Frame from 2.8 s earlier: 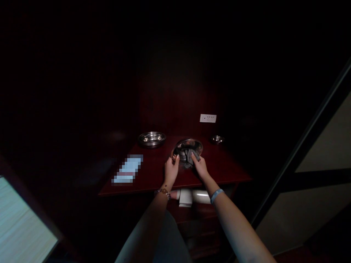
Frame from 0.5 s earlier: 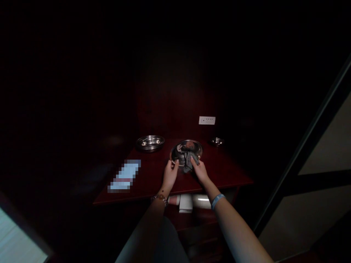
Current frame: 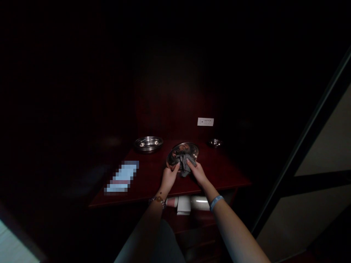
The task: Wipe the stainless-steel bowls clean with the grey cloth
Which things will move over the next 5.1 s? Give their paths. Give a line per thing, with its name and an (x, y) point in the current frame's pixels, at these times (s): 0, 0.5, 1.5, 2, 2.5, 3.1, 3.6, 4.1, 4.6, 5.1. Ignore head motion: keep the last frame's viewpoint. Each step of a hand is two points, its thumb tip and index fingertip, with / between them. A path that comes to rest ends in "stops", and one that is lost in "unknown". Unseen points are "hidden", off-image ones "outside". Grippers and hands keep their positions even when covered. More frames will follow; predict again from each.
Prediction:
left hand: (180, 164)/(179, 162) (180, 164)/(179, 163) (179, 165)/(179, 162) (187, 167)/(183, 161) (184, 166)/(186, 162) (180, 163)/(179, 156) (185, 166)/(184, 163) (186, 165)/(187, 164) (179, 161)/(181, 162) (185, 166)/(185, 165)
right hand: (187, 161)/(185, 162) (189, 160)/(187, 160) (193, 159)/(193, 158) (193, 158)/(190, 157) (186, 161)/(186, 160) (188, 160)/(188, 159) (190, 160)/(189, 159) (189, 160)/(188, 159) stops

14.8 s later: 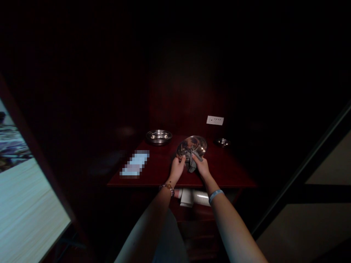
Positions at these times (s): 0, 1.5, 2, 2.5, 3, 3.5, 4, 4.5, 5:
left hand: (186, 156)/(185, 162) (187, 157)/(186, 160) (184, 155)/(182, 158) (188, 158)/(187, 157) (186, 157)/(185, 157) (188, 157)/(184, 154) (189, 158)/(187, 160) (185, 156)/(184, 159) (192, 160)/(190, 157)

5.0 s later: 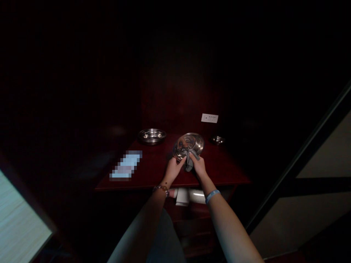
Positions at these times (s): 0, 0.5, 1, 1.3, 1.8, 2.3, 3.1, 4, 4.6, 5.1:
left hand: (186, 159)/(185, 156) (184, 157)/(183, 158) (179, 155)/(179, 158) (182, 156)/(181, 155) (183, 157)/(181, 158) (179, 156)/(179, 153) (182, 157)/(181, 159) (184, 157)/(181, 157) (179, 155)/(178, 152) (183, 158)/(180, 155)

